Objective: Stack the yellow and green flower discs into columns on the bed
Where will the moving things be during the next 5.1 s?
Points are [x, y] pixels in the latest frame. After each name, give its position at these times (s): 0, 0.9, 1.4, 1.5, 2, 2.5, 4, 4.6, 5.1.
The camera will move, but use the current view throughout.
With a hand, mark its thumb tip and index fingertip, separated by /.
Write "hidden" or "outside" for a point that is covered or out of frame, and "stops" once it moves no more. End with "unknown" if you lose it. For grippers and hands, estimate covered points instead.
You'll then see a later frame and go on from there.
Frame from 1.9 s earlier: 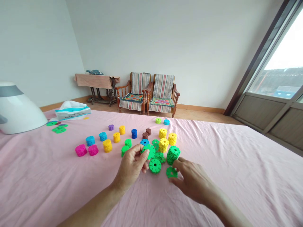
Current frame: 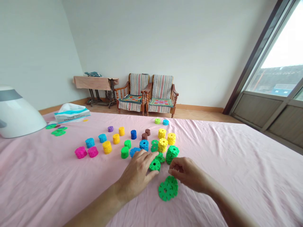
green flower disc: [155, 165] [147, 155] [155, 165] [162, 176] [163, 177] [164, 164] [164, 169] [161, 169] [157, 157]
left hand: [155, 171]/[161, 154] [150, 150]/[147, 158] [161, 166]/[156, 168] [161, 169]/[160, 163] [154, 163]/[156, 167] [158, 162]/[159, 162] [162, 168]/[157, 177] [159, 171]/[158, 173] [154, 158]/[153, 160]
right hand: [172, 171]/[172, 175] [169, 169]/[169, 175] [168, 168]/[168, 175] [168, 168]/[169, 175] [166, 180]/[162, 173] [165, 162]/[166, 168] [161, 165]/[162, 171] [162, 169]/[155, 167] [165, 162]/[163, 169]

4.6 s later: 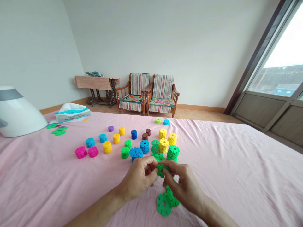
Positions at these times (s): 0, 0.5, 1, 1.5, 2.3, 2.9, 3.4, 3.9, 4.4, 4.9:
green flower disc: [162, 170] [157, 158] [153, 151] [153, 151] hidden hidden hidden hidden hidden hidden
tall stack of green flower discs: [173, 153] [173, 153] [173, 153] [172, 156] [163, 167] [158, 163] [164, 160] [162, 161] [159, 161] [159, 161]
left hand: [160, 172]/[159, 174] [155, 158]/[154, 161] [156, 164]/[161, 163] [154, 162]/[159, 164] [153, 163]/[159, 165] [149, 156]/[153, 157] [148, 156]/[153, 157] [146, 153]/[151, 153] [152, 169]/[165, 167] [156, 183]/[164, 191]
right hand: [162, 170]/[155, 167] [166, 163]/[164, 170] [175, 152]/[182, 143] [172, 162]/[173, 149] [170, 156]/[167, 143] [155, 179]/[148, 160] [158, 181]/[149, 176] [160, 174]/[155, 169] [163, 164]/[159, 150] [164, 168]/[165, 167]

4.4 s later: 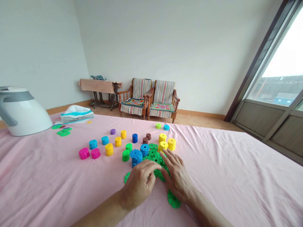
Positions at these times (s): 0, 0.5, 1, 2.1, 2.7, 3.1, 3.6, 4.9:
tall stack of green flower discs: [159, 163] [159, 164] [158, 164] [150, 164] stops
left hand: [151, 172]/[164, 171] [155, 185]/[162, 194] [156, 184]/[161, 195] [153, 169]/[152, 151] [136, 143]/[121, 131] [114, 138]/[111, 133] [116, 139]/[113, 133] [136, 144]/[135, 137]
right hand: [162, 168]/[159, 155] [163, 172]/[164, 171] [166, 162]/[164, 154] [163, 168]/[162, 159] stops

